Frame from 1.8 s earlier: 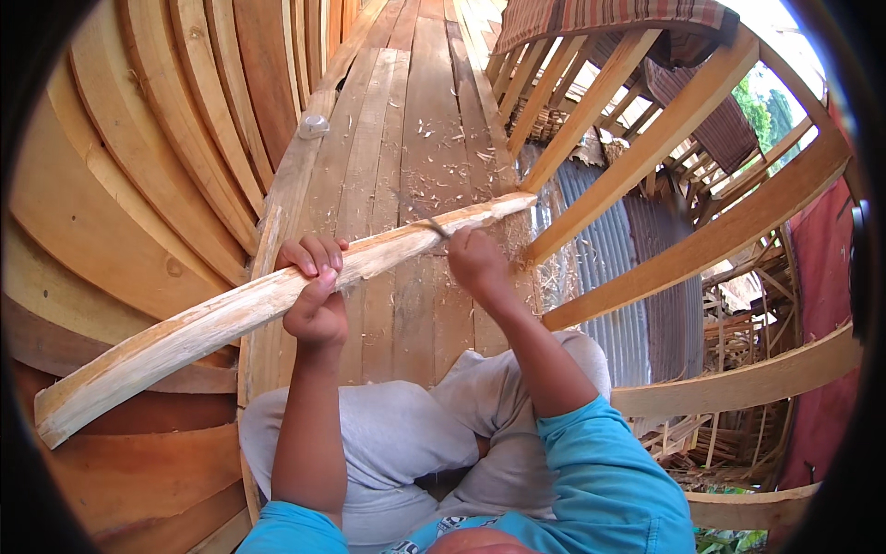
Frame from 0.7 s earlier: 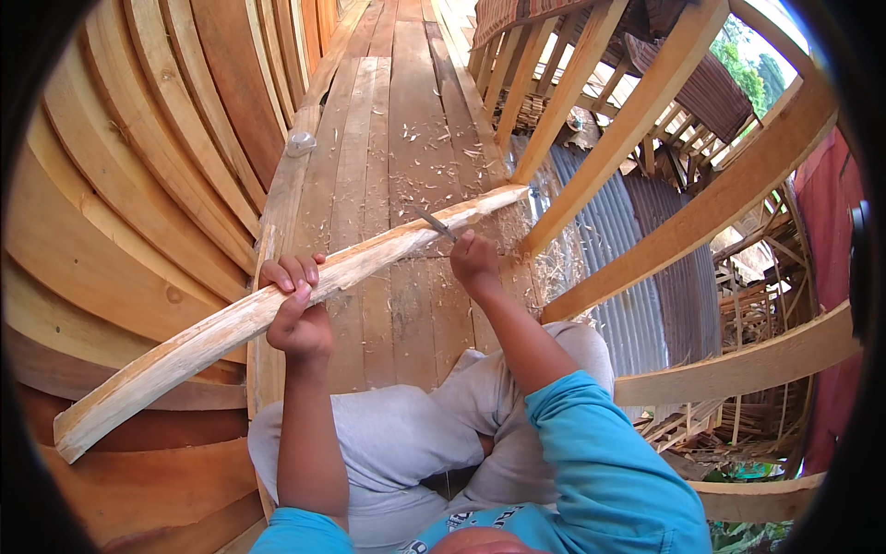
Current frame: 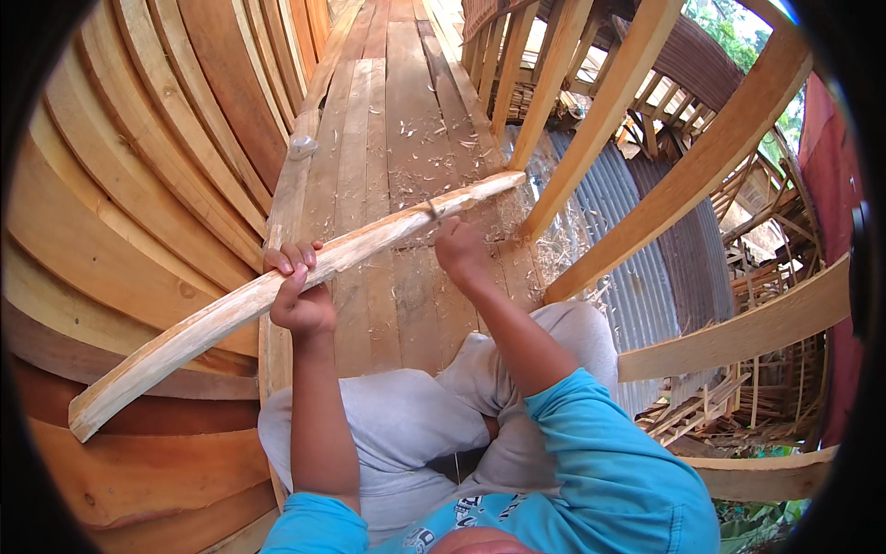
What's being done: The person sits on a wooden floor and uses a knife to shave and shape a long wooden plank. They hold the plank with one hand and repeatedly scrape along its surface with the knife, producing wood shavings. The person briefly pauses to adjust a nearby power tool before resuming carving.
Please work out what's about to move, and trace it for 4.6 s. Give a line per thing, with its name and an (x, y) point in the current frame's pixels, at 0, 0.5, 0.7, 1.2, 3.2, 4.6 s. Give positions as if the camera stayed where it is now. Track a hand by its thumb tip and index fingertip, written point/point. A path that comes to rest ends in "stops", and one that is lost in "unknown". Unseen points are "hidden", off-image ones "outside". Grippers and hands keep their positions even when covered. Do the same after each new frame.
long pale wooden plank: (305, 273) (313, 270) (319, 262) (315, 265) stops
metal-bladed knife: (435, 212) (397, 222) (447, 203) (492, 192) (415, 221) (455, 205)
right hand: (450, 217)/(445, 239) (428, 224)/(430, 251) (472, 210)/(470, 232) (500, 207)/(499, 221) (450, 218)/(451, 239) (468, 213)/(466, 232)

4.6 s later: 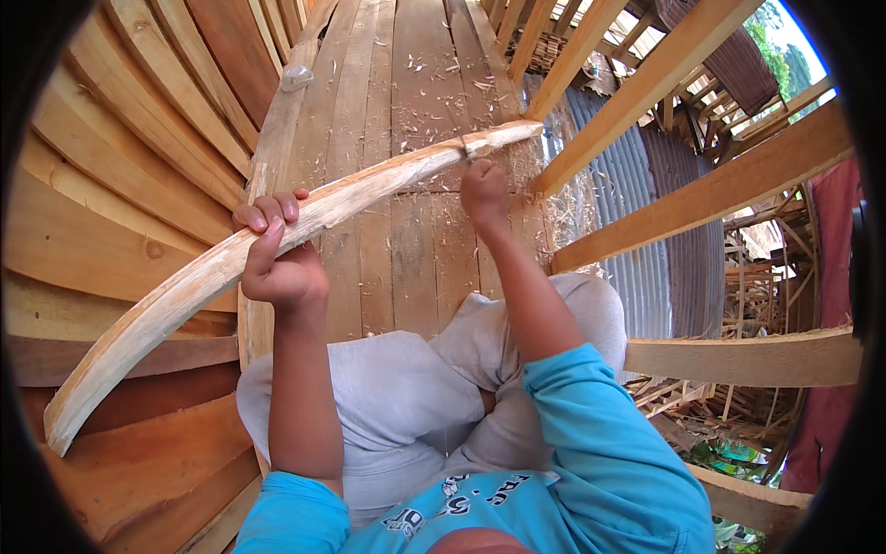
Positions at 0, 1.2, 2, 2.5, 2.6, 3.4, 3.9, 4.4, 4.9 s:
long pale wooden plank: (293, 224) (280, 230) (270, 237) (279, 233) (282, 231) (278, 230) (287, 225) (293, 219) (282, 228)
metal-bladed knife: (465, 151) (380, 174) (448, 160) (435, 168) (406, 168) (385, 174) (458, 156) (497, 150) (421, 164)
left hand: (278, 229)/(258, 227) (278, 237)/(258, 229) (294, 228)/(273, 222) (287, 232)/(263, 225) (287, 230)/(264, 223) (281, 233)/(261, 228) (286, 232)/(264, 225) (296, 225)/(273, 218) (294, 241)/(267, 230)
right hand: (479, 162)/(474, 182) (417, 176)/(419, 209) (470, 163)/(463, 188) (453, 172)/(443, 193) (439, 177)/(436, 197) (431, 171)/(431, 199) (480, 157)/(471, 184) (506, 166)/(490, 180) (450, 162)/(453, 185)

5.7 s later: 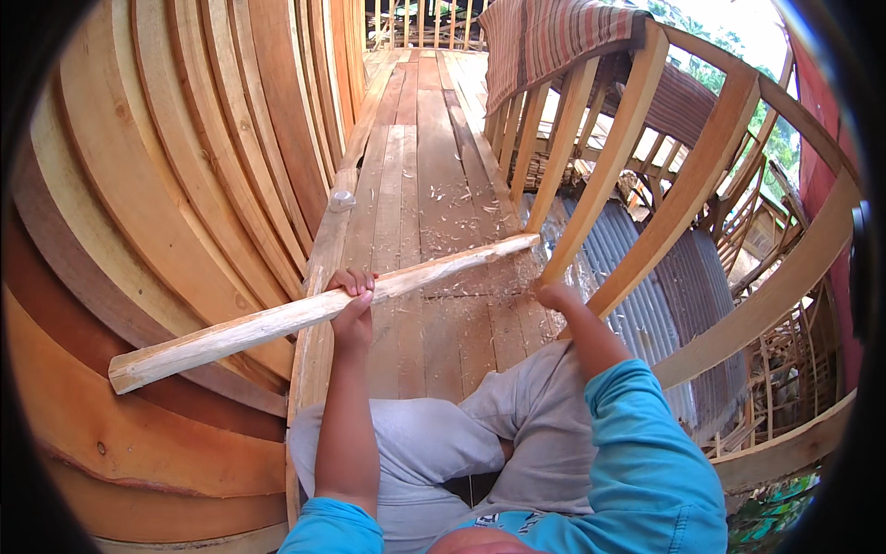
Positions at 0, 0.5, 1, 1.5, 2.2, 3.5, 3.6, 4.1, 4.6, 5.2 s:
long pale wooden plank: (346, 298) (378, 291) (384, 288) (381, 287) (384, 288) (377, 292) (376, 292) (384, 289) (376, 290) (375, 292)
metal-bladed knife: (486, 278) (539, 298) (495, 249) (493, 246) (492, 247) (466, 268) (474, 268) (466, 270) (492, 259) (491, 250)
right hand: (538, 288)/(546, 286) (555, 281)/(561, 277) (508, 258)/(509, 271) (501, 255)/(514, 284) (497, 251)/(513, 278) (487, 261)/(494, 289) (497, 262)/(502, 285) (494, 266)/(495, 284) (498, 256)/(499, 276) (501, 264)/(505, 261)

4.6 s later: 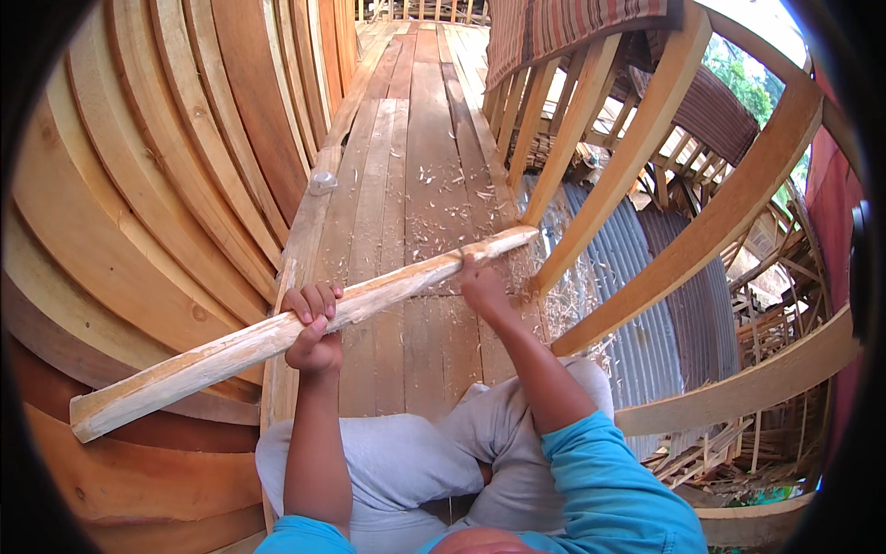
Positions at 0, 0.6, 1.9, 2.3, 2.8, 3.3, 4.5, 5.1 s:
metal-bladed knife: (462, 259) (461, 250) (448, 269) (454, 262) (513, 246) (459, 262) (488, 252) (475, 258)
right hand: (469, 257)/(471, 277) (471, 267)/(477, 262) (455, 295)/(470, 307) (472, 265)/(475, 289) (520, 268)/(528, 278) (479, 263)/(479, 282) (502, 257)/(503, 271) (491, 264)/(489, 280)

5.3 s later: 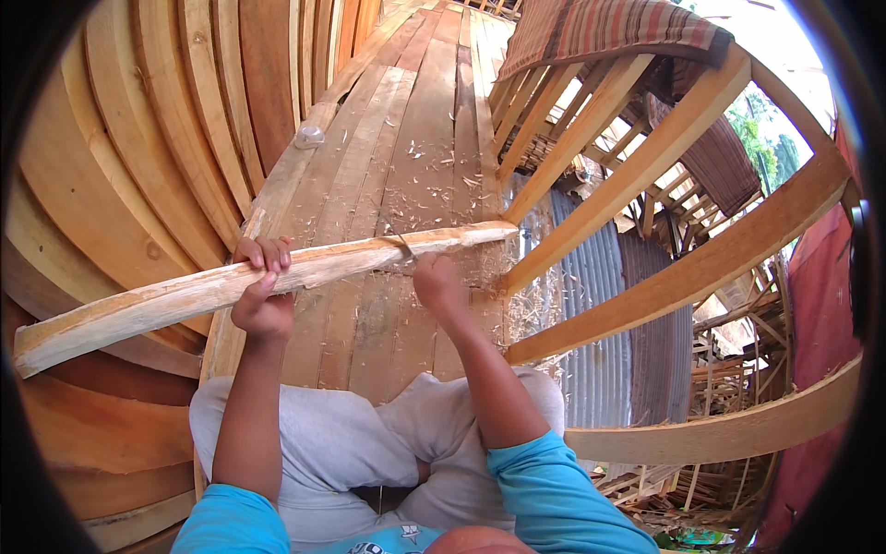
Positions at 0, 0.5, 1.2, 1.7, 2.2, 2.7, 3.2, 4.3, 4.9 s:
metal-bladed knife: (407, 248) (427, 241) (425, 247) (430, 243) (420, 245) (387, 240) (387, 243) (486, 238) (456, 244)
left hand: (273, 286)/(257, 257) (294, 293)/(296, 234) (296, 290)/(269, 269) (300, 286)/(272, 268) (299, 286)/(271, 267) (287, 286)/(261, 269) (293, 285)/(267, 266) (304, 286)/(279, 266) (292, 289)/(267, 270)
right hand: (433, 253)/(428, 273) (445, 253)/(444, 270) (447, 247)/(446, 263) (444, 255)/(444, 264) (437, 257)/(434, 278) (424, 255)/(421, 275) (420, 251)/(419, 275) (483, 259)/(485, 272) (461, 255)/(453, 269)

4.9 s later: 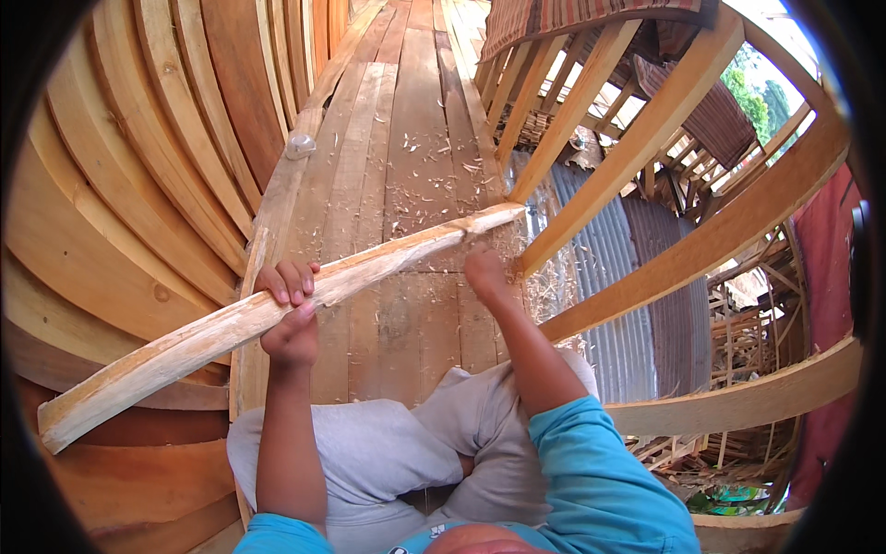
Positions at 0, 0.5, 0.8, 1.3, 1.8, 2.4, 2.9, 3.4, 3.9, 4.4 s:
long pale wooden plank: (288, 299) (285, 303) (297, 295) (301, 297) (305, 292) (289, 300) (281, 298) (293, 292) stops
metal-bladed knife: (467, 234) (418, 246) (469, 237) (455, 233) (471, 227) (409, 239) (481, 226) (463, 221) (467, 215) (478, 213)
right hand: (474, 245)/(467, 260) (447, 252)/(441, 270) (475, 244)/(464, 261) (471, 243)/(463, 262) (488, 228)/(484, 246) (444, 247)/(446, 267) (483, 246)/(486, 261) (473, 230)/(474, 249) (477, 228)/(482, 241) (486, 224)/(492, 236)

